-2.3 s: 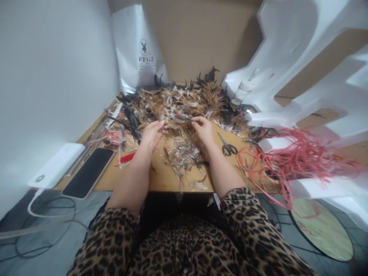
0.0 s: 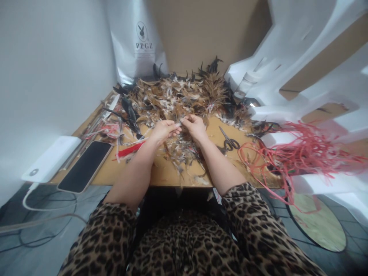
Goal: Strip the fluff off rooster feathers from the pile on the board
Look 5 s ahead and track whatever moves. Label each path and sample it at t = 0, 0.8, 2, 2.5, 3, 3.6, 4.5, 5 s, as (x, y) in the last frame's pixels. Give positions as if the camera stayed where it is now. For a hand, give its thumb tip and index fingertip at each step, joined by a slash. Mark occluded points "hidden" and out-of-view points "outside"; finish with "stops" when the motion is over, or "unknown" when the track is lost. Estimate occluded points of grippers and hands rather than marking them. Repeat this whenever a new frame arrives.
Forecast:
bunch of brown rooster feathers: (175, 116) (173, 115) (170, 112) (174, 113) (176, 116) (168, 110) (166, 109) (171, 112)
brown rooster feather: hidden hidden hidden hidden hidden (177, 135) (178, 123) (175, 120)
left hand: (181, 124)/(179, 128) (177, 121)/(175, 125) (174, 118)/(172, 122) (177, 120)/(176, 123) (181, 124)/(180, 127) (172, 117)/(171, 120) (170, 116)/(170, 118) (175, 120)/(174, 120)
right hand: (180, 119)/(183, 122) (185, 133)/(184, 134) (185, 119)/(186, 116) (180, 119)/(182, 121) (180, 120)/(182, 122) (182, 135)/(181, 136) (184, 127)/(180, 124) (177, 126)/(174, 124)

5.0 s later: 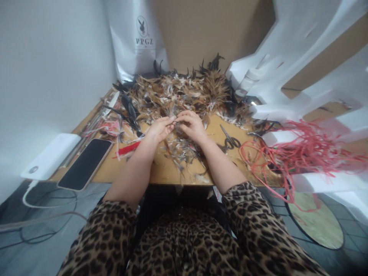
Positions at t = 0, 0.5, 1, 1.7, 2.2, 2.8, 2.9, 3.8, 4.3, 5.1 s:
brown rooster feather: hidden hidden hidden (180, 127) (179, 118) (180, 116) (180, 114) (183, 113) hidden hidden
left hand: (175, 118)/(175, 118) (180, 121)/(179, 124) (182, 123)/(180, 127) (169, 113)/(168, 116) (171, 114)/(170, 117) (174, 119)/(174, 119) (174, 117)/(174, 119) (181, 122)/(179, 125) (182, 122)/(180, 126) (178, 118)/(177, 122)
right hand: (178, 124)/(175, 122) (182, 117)/(183, 118) (180, 118)/(183, 122) (183, 128)/(181, 127) (186, 119)/(185, 120) (187, 117)/(185, 117) (187, 116)/(185, 115) (182, 116)/(184, 120) (179, 118)/(183, 122) (185, 121)/(185, 121)

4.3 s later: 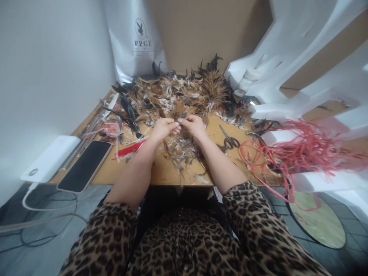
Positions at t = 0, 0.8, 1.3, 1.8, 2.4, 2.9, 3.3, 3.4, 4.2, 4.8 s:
brown rooster feather: hidden hidden hidden (184, 140) (184, 128) (188, 122) (186, 122) (184, 122) (182, 123) hidden
right hand: (178, 119)/(182, 123) (184, 122)/(184, 122) (185, 137)/(183, 137) (186, 140)/(185, 140) (185, 128)/(187, 130) (189, 118)/(189, 124) (191, 120)/(189, 120) (189, 123)/(188, 121) (183, 126)/(185, 124) (184, 123)/(186, 125)

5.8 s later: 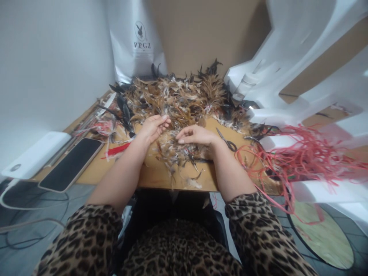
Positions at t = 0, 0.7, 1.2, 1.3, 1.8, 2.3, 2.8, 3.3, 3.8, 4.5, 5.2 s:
bunch of brown rooster feathers: (164, 108) (159, 105) (159, 104) (158, 104) (160, 107) (166, 109) (171, 115) (172, 113) (173, 114) (169, 110) (170, 110)
brown rooster feather: hidden hidden hidden hidden (175, 135) (180, 120) (178, 115) hidden hidden hidden hidden
left hand: (168, 117)/(168, 118) (163, 113)/(162, 116) (163, 113)/(162, 115) (161, 112)/(161, 115) (166, 114)/(164, 117) (170, 117)/(169, 119) (175, 124)/(176, 125) (177, 123)/(175, 127) (177, 123)/(177, 128) (173, 119)/(173, 122) (174, 120)/(174, 122)
right hand: (181, 143)/(177, 139) (174, 134)/(174, 133) (179, 131)/(181, 133) (178, 129)/(178, 131) (175, 138)/(177, 138) (183, 117)/(185, 121) (180, 116)/(180, 117) (178, 117)/(178, 119) (177, 118)/(180, 122) (197, 123)/(196, 125) (191, 130)/(194, 129)

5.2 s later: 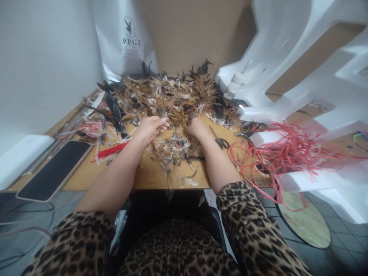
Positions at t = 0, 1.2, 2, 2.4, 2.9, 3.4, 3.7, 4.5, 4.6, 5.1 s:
bunch of brown rooster feathers: (163, 110) (165, 112) (167, 110) (163, 109) (166, 114) (166, 116) (166, 117) (161, 109) (161, 109) (169, 112)
brown rooster feather: (187, 123) (185, 115) (182, 116) (183, 115) (185, 116) (186, 117) (187, 118) (178, 113) (177, 113) hidden
left hand: (168, 120)/(168, 121) (169, 123)/(171, 123) (171, 120)/(171, 122) (168, 119)/(169, 120) (171, 124)/(170, 127) (170, 126)/(172, 126) (171, 127)/(173, 128) (166, 118)/(165, 121) (167, 118)/(166, 121) (173, 124)/(172, 128)
right hand: (185, 129)/(187, 128) (177, 117)/(176, 116) (172, 118)/(173, 119) (174, 116)/(181, 122) (172, 117)/(174, 119) (175, 119)/(176, 116) (174, 120)/(174, 118) (179, 115)/(179, 114) (179, 114)/(179, 116) (172, 119)/(174, 122)

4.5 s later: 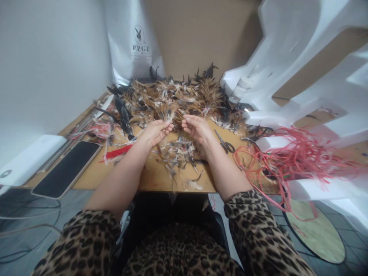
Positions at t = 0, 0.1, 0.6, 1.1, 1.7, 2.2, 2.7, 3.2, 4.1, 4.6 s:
bunch of brown rooster feathers: (167, 113) (168, 113) (175, 116) (172, 115) (171, 114) (172, 115) (169, 115) (174, 116) (171, 114) (170, 114)
brown rooster feather: hidden hidden hidden hidden (202, 125) (185, 116) (176, 118) hidden hidden hidden
left hand: (172, 121)/(171, 124) (173, 122)/(172, 124) (179, 127)/(178, 131) (175, 124)/(176, 127) (174, 124)/(175, 126) (176, 126)/(177, 127) (174, 126)/(176, 125) (178, 127)/(177, 129) (176, 124)/(175, 126) (175, 123)/(175, 125)
right hand: (185, 118)/(185, 117) (185, 117)/(185, 119) (178, 122)/(180, 125) (195, 117)/(195, 118) (198, 135)/(201, 134) (184, 118)/(188, 123) (179, 123)/(178, 124) (179, 121)/(183, 124) (196, 130)/(198, 132) (192, 131)/(193, 133)

